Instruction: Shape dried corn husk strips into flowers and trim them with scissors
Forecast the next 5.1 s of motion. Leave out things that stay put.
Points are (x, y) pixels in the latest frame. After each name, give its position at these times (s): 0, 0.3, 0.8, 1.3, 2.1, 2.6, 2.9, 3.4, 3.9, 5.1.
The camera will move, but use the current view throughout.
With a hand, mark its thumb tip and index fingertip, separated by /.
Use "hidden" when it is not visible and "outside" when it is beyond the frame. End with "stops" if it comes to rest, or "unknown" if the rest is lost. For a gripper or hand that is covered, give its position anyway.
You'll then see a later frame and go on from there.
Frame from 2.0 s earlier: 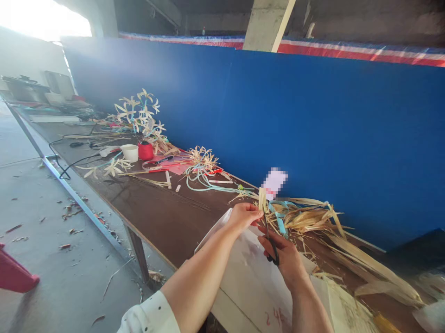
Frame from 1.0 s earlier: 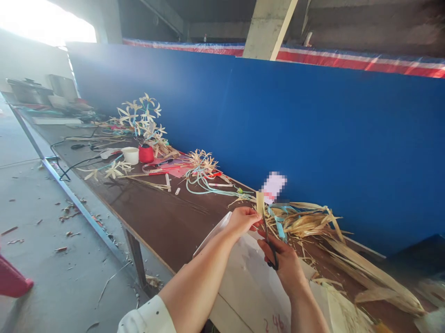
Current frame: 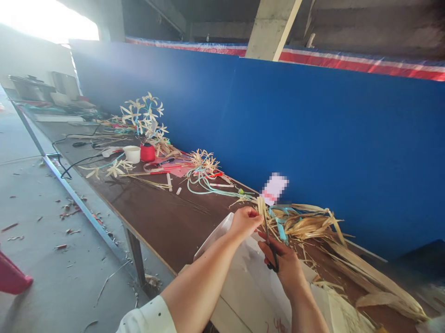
black-handled scissors: (268, 243) (268, 243) (270, 243) (269, 244) (268, 244) (268, 244) (269, 243) (270, 243) (271, 243) (291, 243)
dried corn husk strip: (261, 208) (261, 209) (264, 210) (261, 212) (261, 213) (262, 213) (263, 214) (265, 215) (265, 216) (275, 226)
left hand: (263, 217)/(261, 220) (263, 217)/(260, 220) (264, 220)/(261, 223) (262, 211)/(259, 215) (261, 213)/(259, 217) (262, 214)/(260, 218) (263, 216)/(262, 219) (264, 216)/(263, 220) (265, 217)/(264, 221) (273, 228)/(271, 230)
right hand: (260, 242)/(259, 234) (260, 243)/(259, 234) (262, 242)/(260, 233) (260, 243)/(258, 234) (259, 244)/(258, 234) (259, 243)/(258, 234) (260, 242)/(259, 233) (260, 241)/(260, 234) (261, 242)/(260, 237) (280, 236)/(284, 237)

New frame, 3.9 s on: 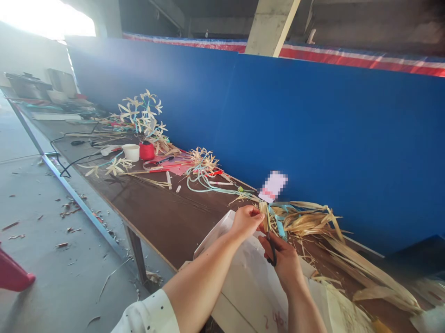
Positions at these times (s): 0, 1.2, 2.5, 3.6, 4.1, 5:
black-handled scissors: (270, 240) (290, 239) (273, 243) (289, 240) (295, 244) (293, 239)
dried corn husk strip: (264, 213) (274, 223) (257, 224) (274, 238) (277, 239) (270, 219)
left hand: (264, 215)/(263, 218) (272, 225)/(270, 227) (261, 213)/(257, 221) (283, 234)/(277, 234) (279, 239)/(274, 241) (273, 226)/(268, 226)
right hand: (260, 239)/(259, 234) (279, 233)/(283, 234) (262, 238)/(268, 233) (277, 235)/(283, 232) (282, 235)/(288, 235) (284, 233)/(283, 230)

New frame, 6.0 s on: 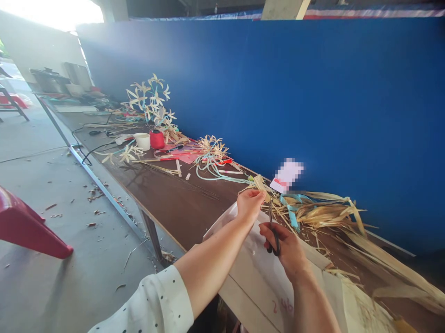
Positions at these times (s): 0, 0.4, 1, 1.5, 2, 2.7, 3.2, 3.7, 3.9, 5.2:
black-handled scissors: (272, 228) (274, 228) (276, 228) (276, 228) (277, 228) (286, 228) (288, 228) stops
dried corn husk strip: (261, 187) (263, 188) (264, 188) (266, 187) (269, 189) (280, 201) (281, 205) stops
left hand: (265, 191)/(264, 195) (268, 192)/(266, 196) (268, 192)/(266, 197) (269, 192)/(267, 196) (272, 195)/(270, 200) (276, 206)/(273, 208) stops
right hand: (262, 227)/(260, 228) (265, 226)/(264, 227) (266, 225)/(264, 227) (265, 226)/(264, 227) (268, 226)/(265, 226) (276, 226)/(272, 225) (279, 227)/(274, 225) stops

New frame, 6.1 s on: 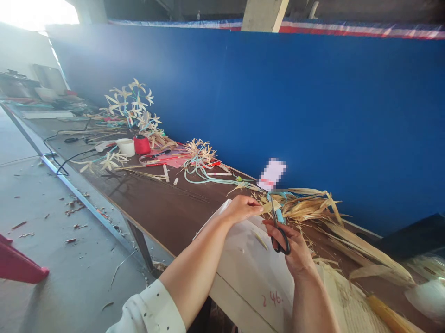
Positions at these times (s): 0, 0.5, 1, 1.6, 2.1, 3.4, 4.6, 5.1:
black-handled scissors: (277, 227) (278, 227) (273, 227) (267, 228) (266, 227) stops
dried corn husk strip: (270, 207) (271, 208) (267, 197) (265, 195) (266, 195) (262, 193) stops
left hand: (263, 209)/(262, 210) (265, 213)/(263, 213) (262, 204)/(260, 205) (262, 203)/(260, 203) (262, 202)/(261, 204) stops
right hand: (269, 228)/(264, 222) (272, 227)/(267, 222) (265, 227)/(260, 224) (258, 228)/(255, 224) (256, 225)/(255, 223) stops

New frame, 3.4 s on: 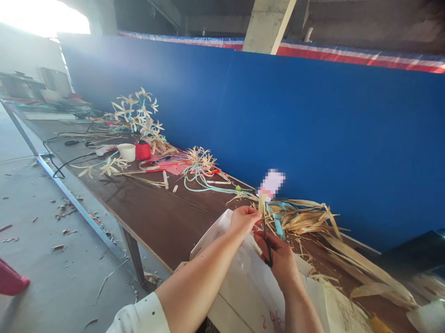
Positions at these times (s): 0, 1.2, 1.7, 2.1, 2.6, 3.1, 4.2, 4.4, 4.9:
dried corn husk strip: (262, 204) (260, 205) (259, 205) (263, 210) (261, 210) (262, 212) stops

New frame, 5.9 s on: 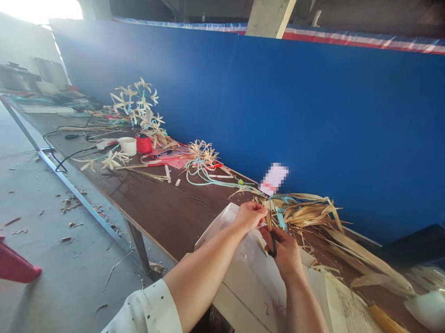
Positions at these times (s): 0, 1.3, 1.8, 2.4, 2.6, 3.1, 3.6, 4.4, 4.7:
black-handled scissors: (272, 233) (273, 233) (272, 233) (280, 229) (295, 232) (293, 229) (290, 229) stops
dried corn husk strip: (268, 211) (269, 212) (269, 212) (262, 205) (265, 209) (272, 219) stops
left hand: (268, 210)/(266, 213) (268, 210)/(266, 213) (267, 211)/(266, 213) (261, 201)/(259, 205) (264, 204)/(262, 208) (271, 215)/(269, 217) (274, 217)/(273, 220) (271, 219)/(275, 219) (276, 217)/(274, 216)
right hand: (261, 229)/(259, 229) (263, 231)/(260, 230) (262, 232)/(260, 230) (271, 226)/(269, 226) (282, 224)/(286, 219) (281, 224)/(283, 217) (281, 225)/(279, 222) (277, 226)/(279, 223) (276, 226)/(278, 224)

